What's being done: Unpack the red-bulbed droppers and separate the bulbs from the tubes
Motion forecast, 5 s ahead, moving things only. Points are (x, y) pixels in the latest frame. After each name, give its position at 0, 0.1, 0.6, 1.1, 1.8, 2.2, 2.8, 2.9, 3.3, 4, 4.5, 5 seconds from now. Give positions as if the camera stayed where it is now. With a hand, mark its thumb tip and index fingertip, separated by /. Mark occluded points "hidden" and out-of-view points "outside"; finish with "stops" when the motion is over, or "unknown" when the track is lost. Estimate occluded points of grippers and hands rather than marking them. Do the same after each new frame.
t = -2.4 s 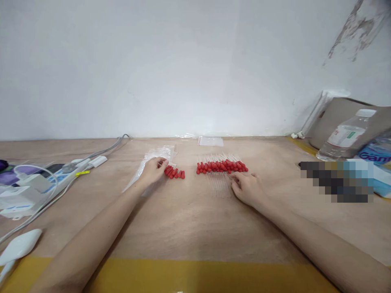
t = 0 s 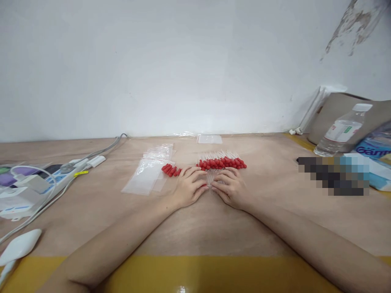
red dropper bulb: (204, 186) (205, 188) (202, 190) (176, 162) (165, 161) hidden hidden hidden hidden hidden hidden hidden
clear dropper tube: (213, 186) (213, 187) (212, 190) (230, 170) (230, 180) hidden hidden hidden hidden hidden hidden hidden
red dropper bulb: hidden hidden hidden hidden hidden hidden (193, 165) (191, 165) (197, 183) (198, 186) (201, 186) (201, 190)
clear dropper tube: hidden hidden hidden hidden hidden hidden (198, 158) (201, 158) (211, 179) (210, 186) (211, 187) (211, 190)
left hand: (208, 187)/(208, 186) (207, 188)/(207, 187) (206, 190)/(207, 191) (177, 163)/(180, 163) (167, 159)/(169, 159) (176, 163)/(176, 162) (192, 166)/(191, 167) (187, 169)/(187, 167) (192, 186)/(193, 183) (199, 191)/(202, 183) (205, 188)/(205, 187) (203, 191)/(201, 193)
right hand: (215, 188)/(211, 187) (217, 188)/(212, 187) (219, 190)/(212, 190) (237, 172)/(232, 170) (233, 178)/(230, 177) (226, 179)/(227, 176) (235, 171)/(232, 171) (234, 172)/(233, 168) (224, 187)/(221, 170) (212, 188)/(209, 185) (211, 189)/(209, 188) (214, 191)/(209, 190)

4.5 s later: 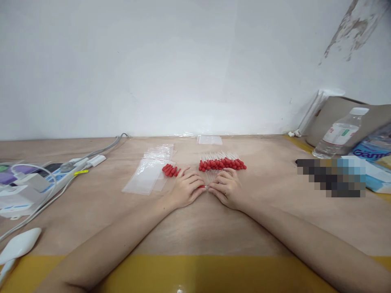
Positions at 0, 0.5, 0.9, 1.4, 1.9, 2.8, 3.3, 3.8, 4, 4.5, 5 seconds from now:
red dropper bulb: (201, 186) (202, 190) (201, 191) (169, 157) (163, 163) hidden hidden hidden hidden hidden hidden
clear dropper tube: (211, 187) (211, 191) (212, 192) (214, 176) (204, 177) hidden hidden hidden hidden hidden hidden
red dropper bulb: hidden hidden hidden hidden hidden hidden (198, 166) (195, 179) (199, 182) (203, 185) (203, 187)
clear dropper tube: hidden hidden hidden hidden hidden hidden (201, 157) (207, 179) (211, 183) (211, 186) (211, 188)
left hand: (205, 188)/(205, 187) (203, 191)/(201, 193) (203, 193)/(200, 195) (170, 158)/(173, 156) (167, 162)/(165, 161) (199, 162)/(195, 164) (197, 160)/(195, 164) (192, 183)/(191, 184) (195, 185)/(196, 184) (204, 186)/(205, 185) (204, 188)/(203, 189)
right hand: (211, 189)/(209, 189) (214, 191)/(209, 190) (220, 191)/(210, 193) (219, 179)/(214, 175) (202, 185)/(204, 185) (215, 179)/(215, 174) (223, 180)/(220, 179) (216, 186)/(213, 172) (211, 188)/(208, 181) (209, 187)/(208, 187) (210, 188)/(212, 190)

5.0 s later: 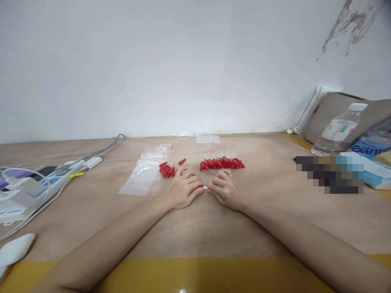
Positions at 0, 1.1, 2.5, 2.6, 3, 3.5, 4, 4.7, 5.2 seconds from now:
red dropper bulb: (201, 187) (160, 160) hidden hidden hidden hidden hidden hidden hidden
clear dropper tube: (209, 188) (203, 178) hidden hidden hidden hidden hidden hidden hidden
red dropper bulb: (182, 162) (182, 162) (188, 172) (190, 180) (194, 183) (194, 186) (193, 188) (166, 153) (162, 158)
clear dropper tube: (192, 155) (192, 155) (202, 169) (203, 179) (205, 183) (204, 186) (203, 190) (204, 173) (198, 180)
left hand: (202, 188)/(202, 189) (160, 162)/(159, 157) (187, 174)/(185, 175) (189, 182)/(187, 181) (198, 187)/(199, 180) (197, 188)/(197, 188) (196, 190)/(196, 193) (163, 156)/(167, 152) (170, 157)/(167, 158)
right hand: (208, 188)/(210, 190) (203, 180)/(203, 181) (211, 180)/(211, 165) (208, 183)/(206, 170) (205, 186)/(200, 182) (206, 186)/(205, 187) (210, 189)/(202, 190) (210, 176)/(206, 178) (194, 190)/(198, 188)

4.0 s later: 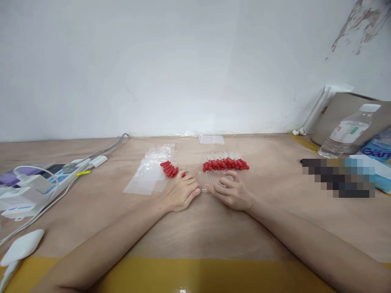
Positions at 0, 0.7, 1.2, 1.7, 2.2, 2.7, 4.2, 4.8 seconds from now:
red dropper bulb: (198, 189) (170, 153) (166, 158) hidden hidden hidden hidden hidden
clear dropper tube: (208, 190) (208, 173) (203, 180) hidden hidden hidden hidden hidden
red dropper bulb: hidden hidden hidden hidden (202, 165) hidden (200, 190) (200, 193)
clear dropper tube: hidden hidden hidden hidden (204, 157) hidden (208, 191) (208, 193)
left hand: (200, 190)/(199, 193) (167, 156)/(170, 152) (174, 157)/(171, 158) (203, 163)/(201, 162) (207, 164)/(205, 165) unknown
right hand: (214, 190)/(206, 191) (214, 176)/(210, 179) (198, 190)/(202, 189) (204, 198)/(201, 195) (201, 195)/(200, 189) (204, 189)/(204, 182) (208, 193)/(207, 191) (212, 196)/(206, 194)

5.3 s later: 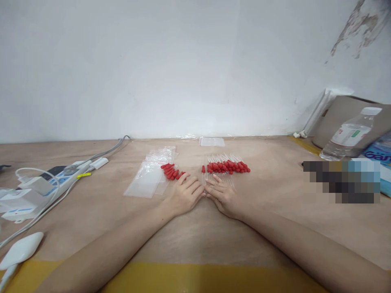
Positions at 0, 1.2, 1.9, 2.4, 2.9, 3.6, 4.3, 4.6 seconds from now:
red dropper bulb: (201, 191) (195, 192) (170, 159) (166, 161) hidden hidden hidden hidden
clear dropper tube: (208, 192) (209, 192) (202, 173) (200, 181) hidden hidden hidden hidden
red dropper bulb: (203, 169) (203, 169) (203, 169) (203, 169) (203, 169) (194, 180) (203, 191) (203, 192)
clear dropper tube: (204, 160) (204, 160) (204, 160) (204, 160) (204, 160) (208, 179) (212, 192) (211, 193)
left hand: (204, 192)/(202, 190) (192, 189)/(189, 196) (171, 160)/(168, 154) (174, 158)/(170, 163) (203, 165)/(197, 166) (195, 181)/(193, 181) (204, 194)/(205, 191) (204, 194)/(203, 193)
right hand: (210, 195)/(202, 188) (221, 191)/(210, 189) (206, 178)/(205, 181) (195, 190)/(199, 190) (197, 188)/(201, 191) (221, 187)/(218, 173) (212, 194)/(209, 193) (214, 194)/(212, 195)

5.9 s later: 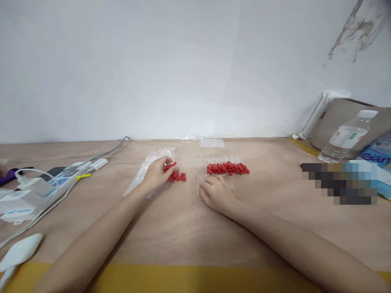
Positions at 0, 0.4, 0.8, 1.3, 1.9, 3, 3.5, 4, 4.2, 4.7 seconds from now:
red dropper bulb: hidden hidden hidden (207, 168) (195, 183) (204, 194) (201, 197) (177, 164) (180, 164) (177, 170)
clear dropper tube: hidden hidden hidden (209, 159) (207, 180) (212, 195) (210, 198) (214, 177) (210, 179) (198, 184)
left hand: (174, 166)/(172, 164) (177, 169)/(175, 169) (198, 168)/(196, 169) (210, 163)/(206, 170) (192, 186)/(190, 187) (204, 194)/(204, 195) (203, 198)/(202, 200) (176, 167)/(181, 163) (179, 167)/(182, 162) (184, 169)/(180, 169)
right hand: (202, 189)/(203, 191) (192, 200)/(200, 193) (212, 197)/(215, 195) (217, 193)/(219, 195) (220, 189)/(219, 171) (212, 196)/(206, 195) (218, 200)/(207, 198) (221, 186)/(212, 177) (214, 182)/(210, 181) (194, 193)/(200, 192)

